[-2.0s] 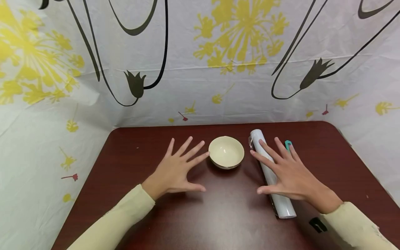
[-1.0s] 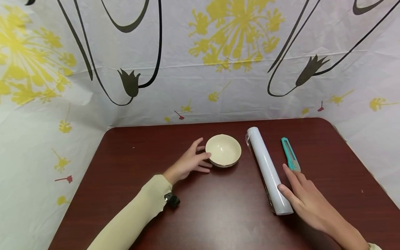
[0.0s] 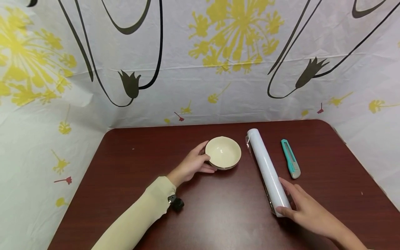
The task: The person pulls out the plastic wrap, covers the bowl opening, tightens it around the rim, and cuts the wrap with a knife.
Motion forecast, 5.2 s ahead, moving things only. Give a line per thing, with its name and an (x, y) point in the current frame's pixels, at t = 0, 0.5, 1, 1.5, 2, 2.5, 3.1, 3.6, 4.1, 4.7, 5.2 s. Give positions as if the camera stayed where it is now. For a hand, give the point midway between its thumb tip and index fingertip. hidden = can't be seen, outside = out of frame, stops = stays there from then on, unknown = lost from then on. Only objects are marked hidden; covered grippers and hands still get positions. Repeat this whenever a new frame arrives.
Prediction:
cream ceramic bowl: (223, 153) (223, 157) (223, 163) (225, 170) (225, 176) (225, 177) (226, 176) (226, 175) (228, 174) stops
white roll of plastic wrap: (268, 172) (266, 168) (258, 163) (247, 159) (238, 155) (235, 153) (232, 148) (229, 144) (225, 143) stops
left hand: (212, 149) (213, 153) (213, 158) (214, 165) (214, 171) (213, 172) (214, 170) (214, 169) (215, 167) (218, 166) (201, 154)
right hand: (282, 193) (282, 188) (276, 181) (267, 175) (261, 167) (265, 160) (262, 150) (260, 144) (256, 140) stops

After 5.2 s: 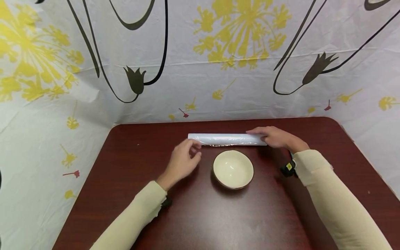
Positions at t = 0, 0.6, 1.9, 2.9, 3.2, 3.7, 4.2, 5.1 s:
left hand: (205, 150) (203, 140) (201, 137) (200, 136) (200, 136) (200, 134) (199, 129) (199, 122)
right hand: (258, 135) (255, 135) (252, 142) (263, 140) (264, 138) (264, 135) (265, 131) (267, 123)

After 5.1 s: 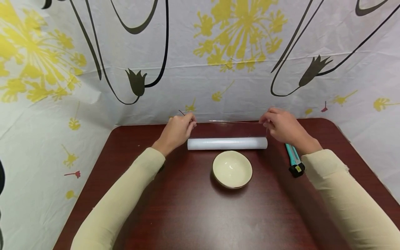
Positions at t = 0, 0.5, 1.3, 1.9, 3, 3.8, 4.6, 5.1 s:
left hand: (199, 123) (198, 117) (198, 109) (198, 101) (195, 111) (193, 139) (192, 170) (190, 184)
right hand: (265, 124) (267, 118) (272, 110) (275, 103) (288, 113) (302, 140) (306, 174) (301, 194)

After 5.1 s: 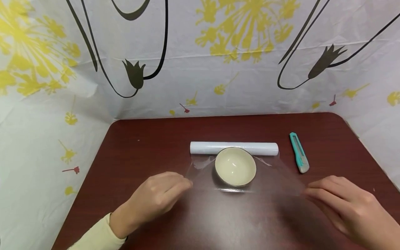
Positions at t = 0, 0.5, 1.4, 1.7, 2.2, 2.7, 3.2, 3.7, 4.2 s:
left hand: (192, 185) (194, 194) (196, 192) (198, 188) (199, 180) (204, 169) (206, 166) (205, 167) (212, 169)
right hand: (310, 198) (303, 209) (286, 201) (283, 194) (280, 184) (276, 173) (271, 171) (270, 168) (265, 171)

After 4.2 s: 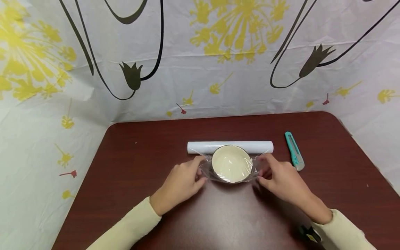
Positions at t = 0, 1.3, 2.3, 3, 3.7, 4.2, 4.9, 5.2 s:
left hand: (209, 169) (216, 164) (216, 167) (214, 161) (215, 159) (211, 160) (222, 168) (220, 168)
right hand: (261, 170) (254, 164) (253, 167) (255, 163) (255, 164) (256, 164) (255, 167) (254, 168)

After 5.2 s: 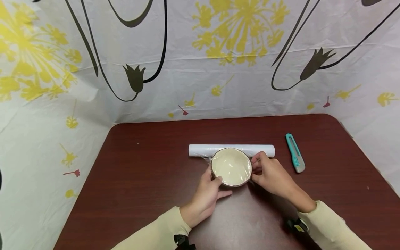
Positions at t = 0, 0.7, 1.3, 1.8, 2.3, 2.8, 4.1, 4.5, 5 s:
cream ceramic bowl: (231, 167) (231, 168) (231, 167) (231, 167) (231, 167) (230, 166) (223, 154) (223, 152) (223, 151)
white roll of plastic wrap: (232, 149) (232, 149) (232, 149) (231, 148) (234, 149) (240, 147) (250, 150) (251, 152) (253, 153)
left hand: (221, 169) (221, 171) (221, 171) (221, 171) (222, 170) (221, 168) (212, 144) (213, 140) (213, 138)
right hand: (255, 169) (268, 153) (265, 149) (267, 147) (269, 151) (273, 158) (263, 169) (257, 173) (253, 174)

